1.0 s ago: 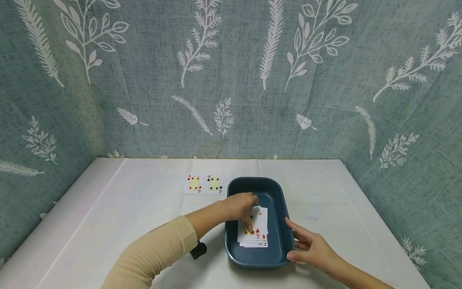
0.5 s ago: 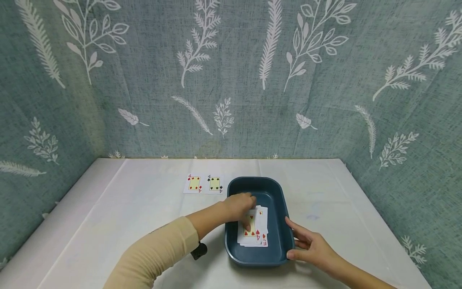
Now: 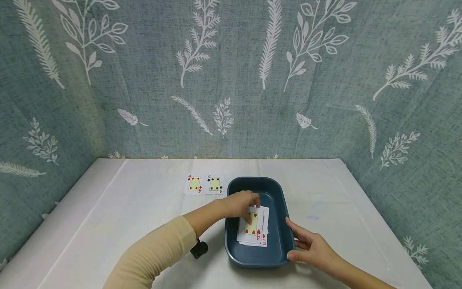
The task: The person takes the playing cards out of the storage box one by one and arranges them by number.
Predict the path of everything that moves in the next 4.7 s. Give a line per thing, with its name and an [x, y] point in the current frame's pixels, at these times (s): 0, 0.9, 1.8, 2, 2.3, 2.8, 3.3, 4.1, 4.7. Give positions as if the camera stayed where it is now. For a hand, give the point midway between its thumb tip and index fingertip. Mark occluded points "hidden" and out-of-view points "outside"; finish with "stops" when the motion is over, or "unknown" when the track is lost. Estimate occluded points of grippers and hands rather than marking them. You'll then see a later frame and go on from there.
four of hearts playing card: [252, 223] [250, 208] [229, 193] [224, 193] [216, 191] [198, 187] [181, 185] [168, 183] [173, 181]
left hand: [250, 215] [245, 195] [223, 182] [218, 181] [209, 179] [191, 175] [174, 173] [161, 173] [169, 172]

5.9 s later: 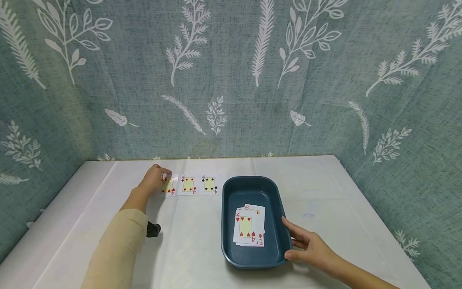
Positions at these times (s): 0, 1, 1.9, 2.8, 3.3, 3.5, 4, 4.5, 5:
left hand: [163, 177] [161, 177] [175, 171] [214, 183] [238, 200] [243, 204] [245, 213] [241, 218] [240, 218]

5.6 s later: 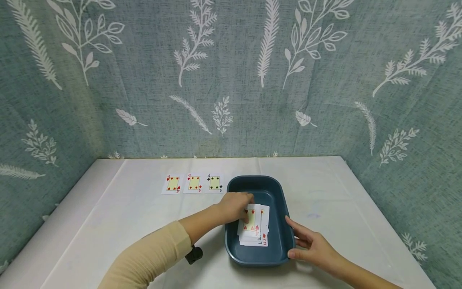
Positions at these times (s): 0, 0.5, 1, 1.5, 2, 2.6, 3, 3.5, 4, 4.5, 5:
four of hearts playing card: [250, 220] [252, 211] [248, 201] [240, 197] [217, 195] [191, 184] [173, 179] [155, 178] [146, 181] stops
left hand: [245, 212] [246, 201] [244, 189] [235, 184] [211, 184] [186, 172] [168, 167] [152, 166] [142, 170] [140, 172] [145, 172]

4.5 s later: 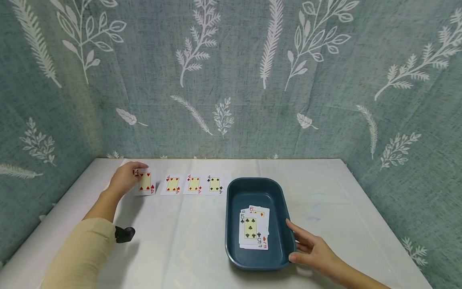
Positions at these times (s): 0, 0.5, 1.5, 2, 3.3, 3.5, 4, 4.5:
left hand: [140, 172] [145, 173] [148, 178] [152, 172] [201, 161] [213, 165] [236, 181] [252, 202]

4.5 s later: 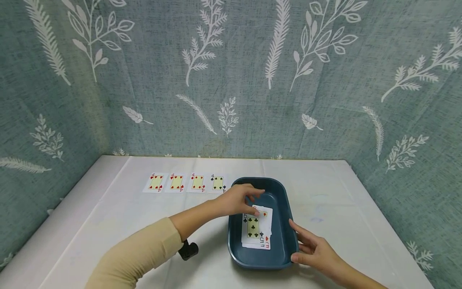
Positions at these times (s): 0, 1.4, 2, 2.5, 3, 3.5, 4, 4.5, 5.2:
five of clubs playing card: [253, 227] [253, 227] [255, 224] [257, 217] [260, 208] [250, 192] [233, 192] [218, 199] [216, 207]
left hand: [256, 202] [249, 222] [252, 214] [254, 205] [252, 197] [239, 179] [223, 179] [209, 184] [209, 195]

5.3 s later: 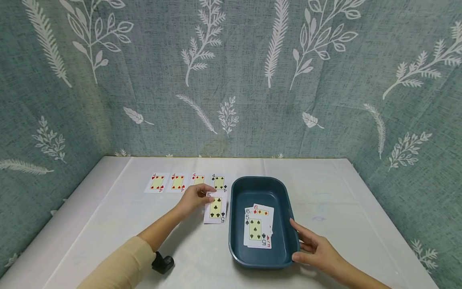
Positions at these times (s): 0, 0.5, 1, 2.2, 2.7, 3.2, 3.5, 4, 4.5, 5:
five of spades playing card: [255, 229] [255, 229] [255, 229] [255, 229] [255, 229] [255, 229] [255, 229] [255, 229] [256, 226] [259, 218]
left hand: [209, 195] [210, 199] [210, 201] [235, 195] [249, 202] [256, 208] [255, 213] [249, 222] [249, 218] [254, 207]

